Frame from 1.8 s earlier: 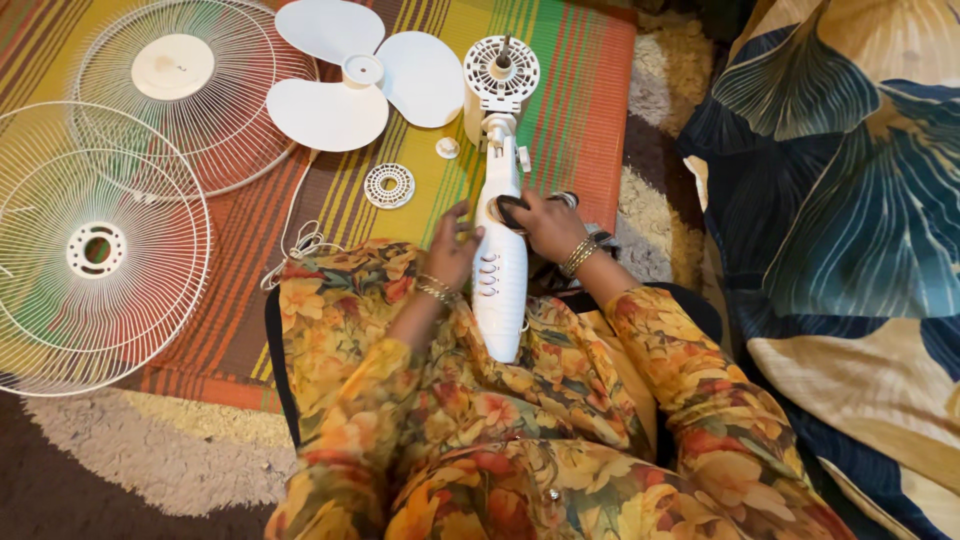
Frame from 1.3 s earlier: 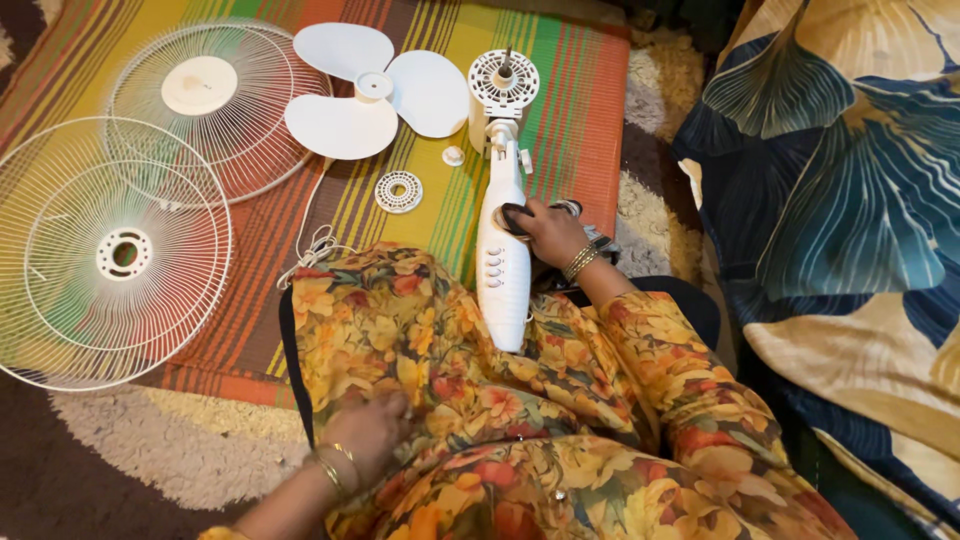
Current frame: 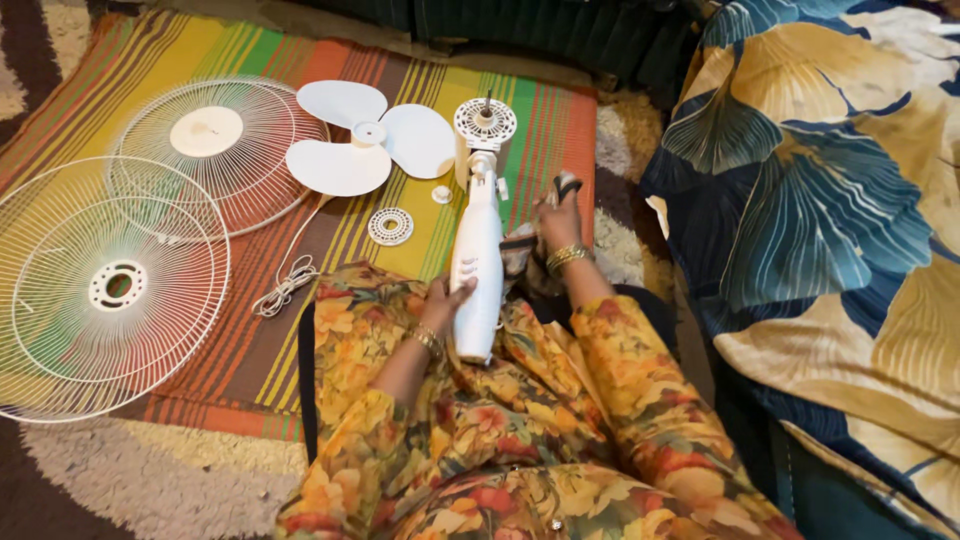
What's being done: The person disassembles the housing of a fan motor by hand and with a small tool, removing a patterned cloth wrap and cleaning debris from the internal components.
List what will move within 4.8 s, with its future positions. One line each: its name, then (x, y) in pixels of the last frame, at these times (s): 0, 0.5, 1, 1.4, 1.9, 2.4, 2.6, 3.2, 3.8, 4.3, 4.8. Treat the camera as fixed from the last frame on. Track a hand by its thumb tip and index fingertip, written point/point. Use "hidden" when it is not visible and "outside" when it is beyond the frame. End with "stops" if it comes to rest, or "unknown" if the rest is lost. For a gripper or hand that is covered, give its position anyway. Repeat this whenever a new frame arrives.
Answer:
white fan motor with control column: (480, 225) (491, 214) (477, 241) (460, 282) (447, 311) (444, 315) (453, 307) (457, 296) stops
patterned rag with black strip: (534, 243) (521, 258) (519, 260) (521, 256) (518, 280) (505, 281) (511, 275) (519, 226) (511, 237) (510, 233) (513, 219)
left hand: (475, 279)/(452, 269) (497, 278)/(474, 261) (468, 314)/(453, 290) (416, 386)/(406, 349) (368, 436)/(361, 384) (451, 184)/(460, 183) (470, 205)/(481, 199) (470, 211)/(485, 198) (464, 196)/(483, 199) stops
right hand: (539, 204)/(561, 185) (511, 211)/(512, 213) (550, 195)/(540, 204) (554, 193)/(548, 197) (509, 199)/(499, 208) (494, 209)/(488, 216) (502, 204)/(495, 211) (503, 200)/(503, 186) (502, 219)/(502, 206) (497, 215)/(501, 198) (497, 211)/(499, 186)

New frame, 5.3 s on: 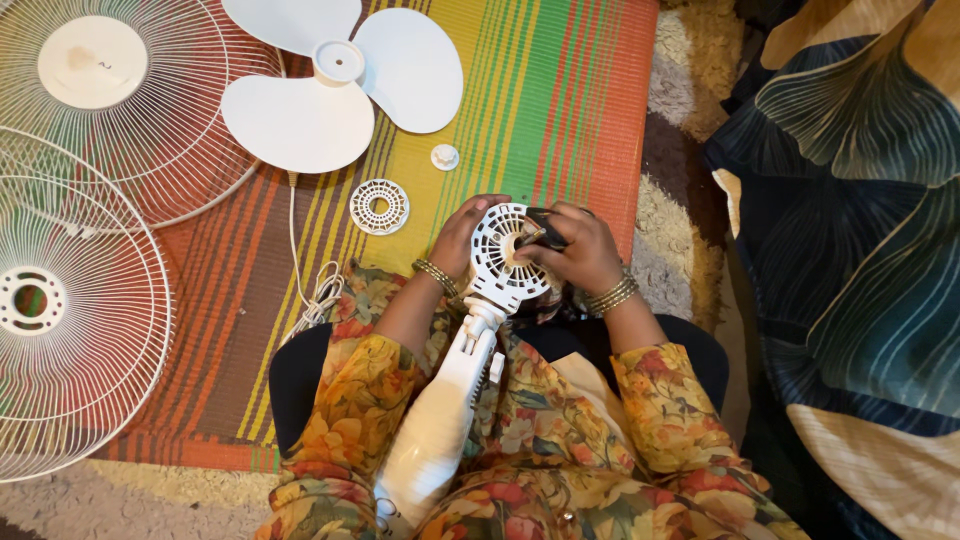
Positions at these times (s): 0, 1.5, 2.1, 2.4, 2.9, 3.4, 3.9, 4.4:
patterned rag with black strip: (555, 293) (564, 287) (579, 270) (570, 271) (564, 282) (577, 286) (573, 291) (575, 294)
left hand: (483, 199)/(507, 202) (526, 270)/(518, 207) (525, 271)/(521, 217) (526, 271)/(523, 223) (534, 259)/(517, 216) (486, 226)/(505, 195) (536, 268)/(522, 262) (521, 252)/(521, 245)
right hand: (522, 255)/(533, 219) (564, 250)/(544, 234) (572, 218)/(564, 200) (561, 235)/(554, 225) (550, 248)/(540, 242) (578, 246)/(561, 238) (559, 252)/(547, 240) (563, 259)/(559, 261)

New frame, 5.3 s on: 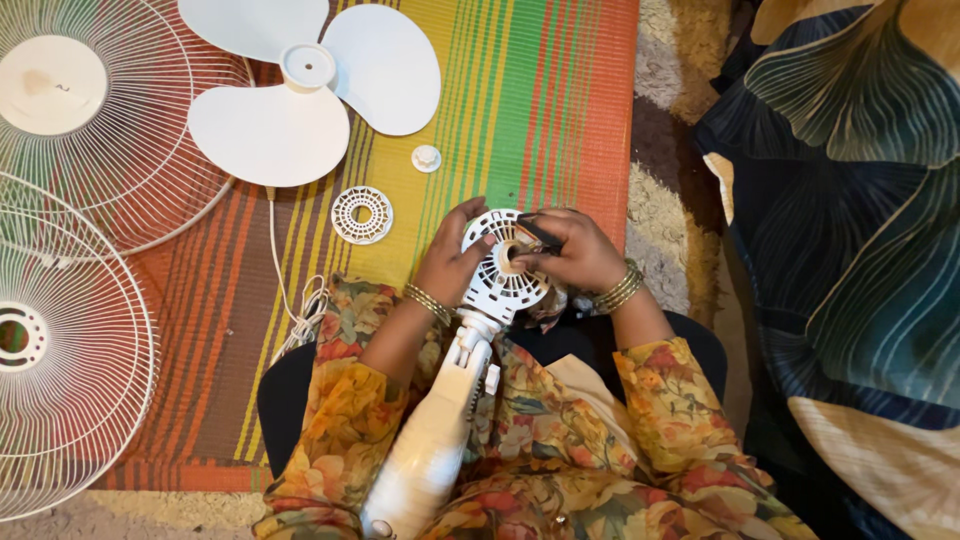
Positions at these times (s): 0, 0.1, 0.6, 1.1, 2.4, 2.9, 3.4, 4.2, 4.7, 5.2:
patterned rag with black strip: (557, 297) (558, 293) (557, 300) (563, 280) (566, 287) (569, 287) (567, 289) (592, 246) (565, 269) (571, 284)
left hand: (491, 237)/(480, 200) (486, 240)/(484, 212) (481, 242)/(490, 214) (474, 236)/(492, 213) (472, 227)/(493, 213) (467, 217)/(494, 212) stops
right hand: (519, 267)/(522, 237) (528, 261)/(524, 232) (536, 246)/(505, 224) (561, 238)/(539, 220) (548, 233)/(523, 209) (544, 230)/(523, 210) (541, 223)/(527, 208) (605, 186)/(591, 184) (537, 208)/(542, 184) (537, 217)/(519, 207)

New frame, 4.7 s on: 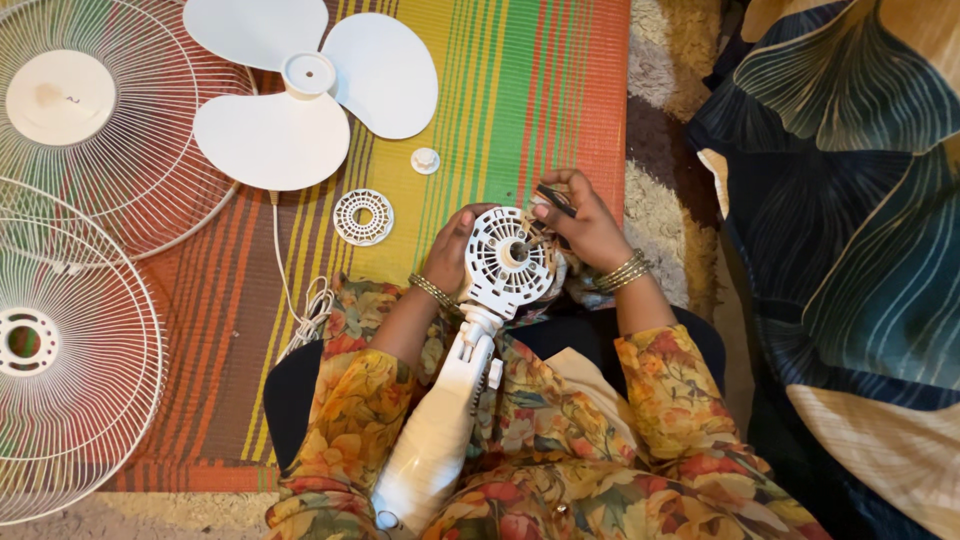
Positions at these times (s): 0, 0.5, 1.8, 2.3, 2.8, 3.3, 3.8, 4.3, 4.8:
patterned rag with black strip: (567, 267) (573, 282) (564, 294) (566, 290) (566, 292) (569, 293) (574, 286) (572, 289) (577, 280)
right hand: (539, 207)/(544, 183) (539, 216)/(521, 206) (514, 219)/(519, 209) (519, 218)/(523, 208) (513, 218)/(519, 205) (512, 220)/(517, 210) (523, 225)/(517, 214) (517, 221)/(523, 212) (535, 210)/(540, 201)

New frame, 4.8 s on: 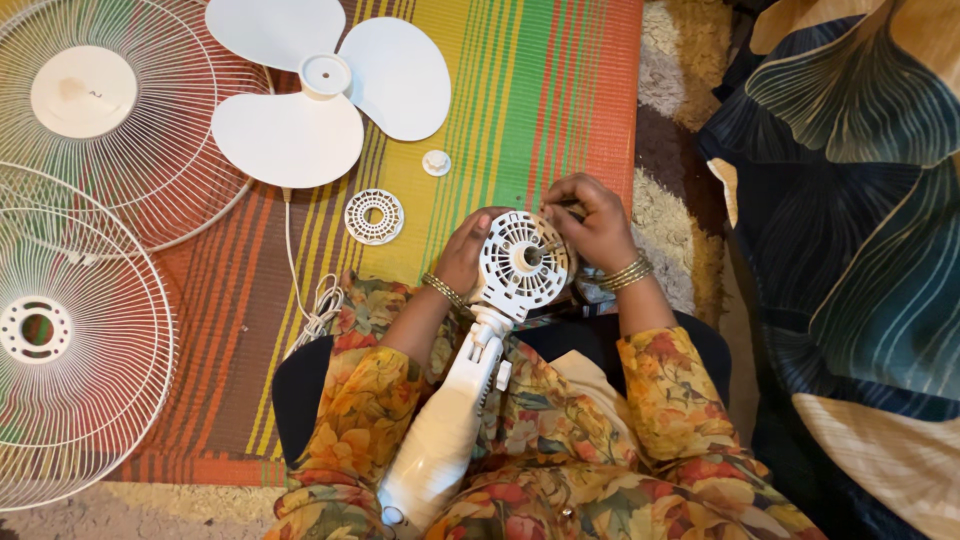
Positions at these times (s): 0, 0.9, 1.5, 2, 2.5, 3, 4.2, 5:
patterned rag with black strip: (585, 282) (587, 287) (579, 295) (581, 293) (586, 281) (596, 240) (589, 215) (584, 253)
left hand: (484, 214)/(511, 216) (484, 215)/(511, 217) (486, 216)/(510, 217) (485, 214)/(510, 216) (486, 215)/(510, 218) (505, 256)/(522, 215) (519, 253)/(531, 225) (517, 239)/(513, 234)
right hand: (545, 211)/(551, 202) (540, 226)/(542, 213) (529, 223)/(529, 210) (529, 224)/(529, 214) (562, 199)/(563, 190) (629, 184)/(655, 160) (611, 169)/(610, 168) (527, 234)/(530, 214)

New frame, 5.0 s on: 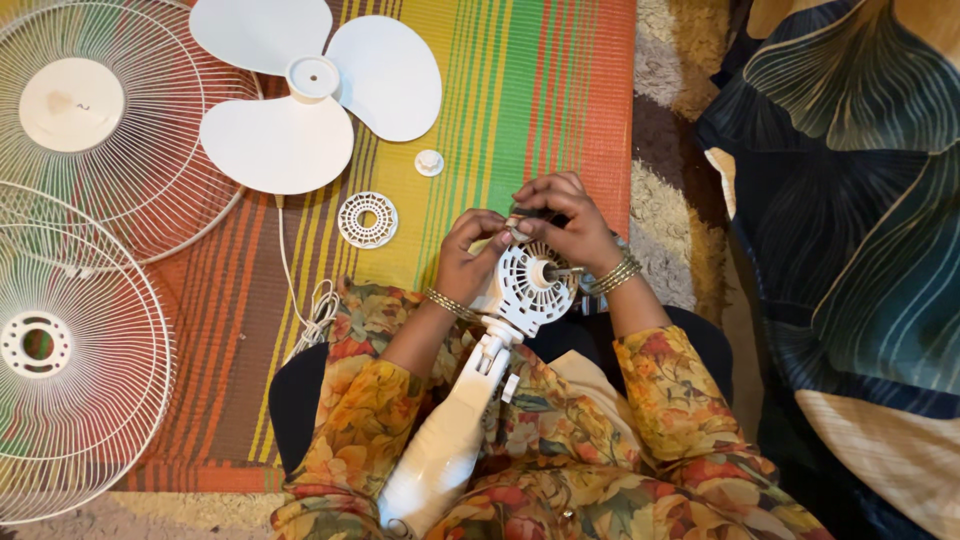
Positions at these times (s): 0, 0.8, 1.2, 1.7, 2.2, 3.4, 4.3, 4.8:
patterned rag with black strip: (578, 247) (549, 216) (543, 205) (553, 206) (553, 202) (546, 200) (544, 202) (551, 211)
left hand: (508, 235)/(505, 230) (505, 230)/(500, 223) (483, 216)/(481, 206) (513, 263)/(517, 211) (514, 272)/(521, 218) (513, 269)/(522, 214) (514, 269)/(519, 217) (522, 254)/(523, 219)
right hand: (518, 230)/(521, 210) (515, 244)/(504, 215) (558, 190)/(562, 177) (539, 233)/(536, 217) (533, 239)/(525, 225) (532, 239)/(526, 224) (529, 240)/(524, 225) (536, 225)/(537, 206)

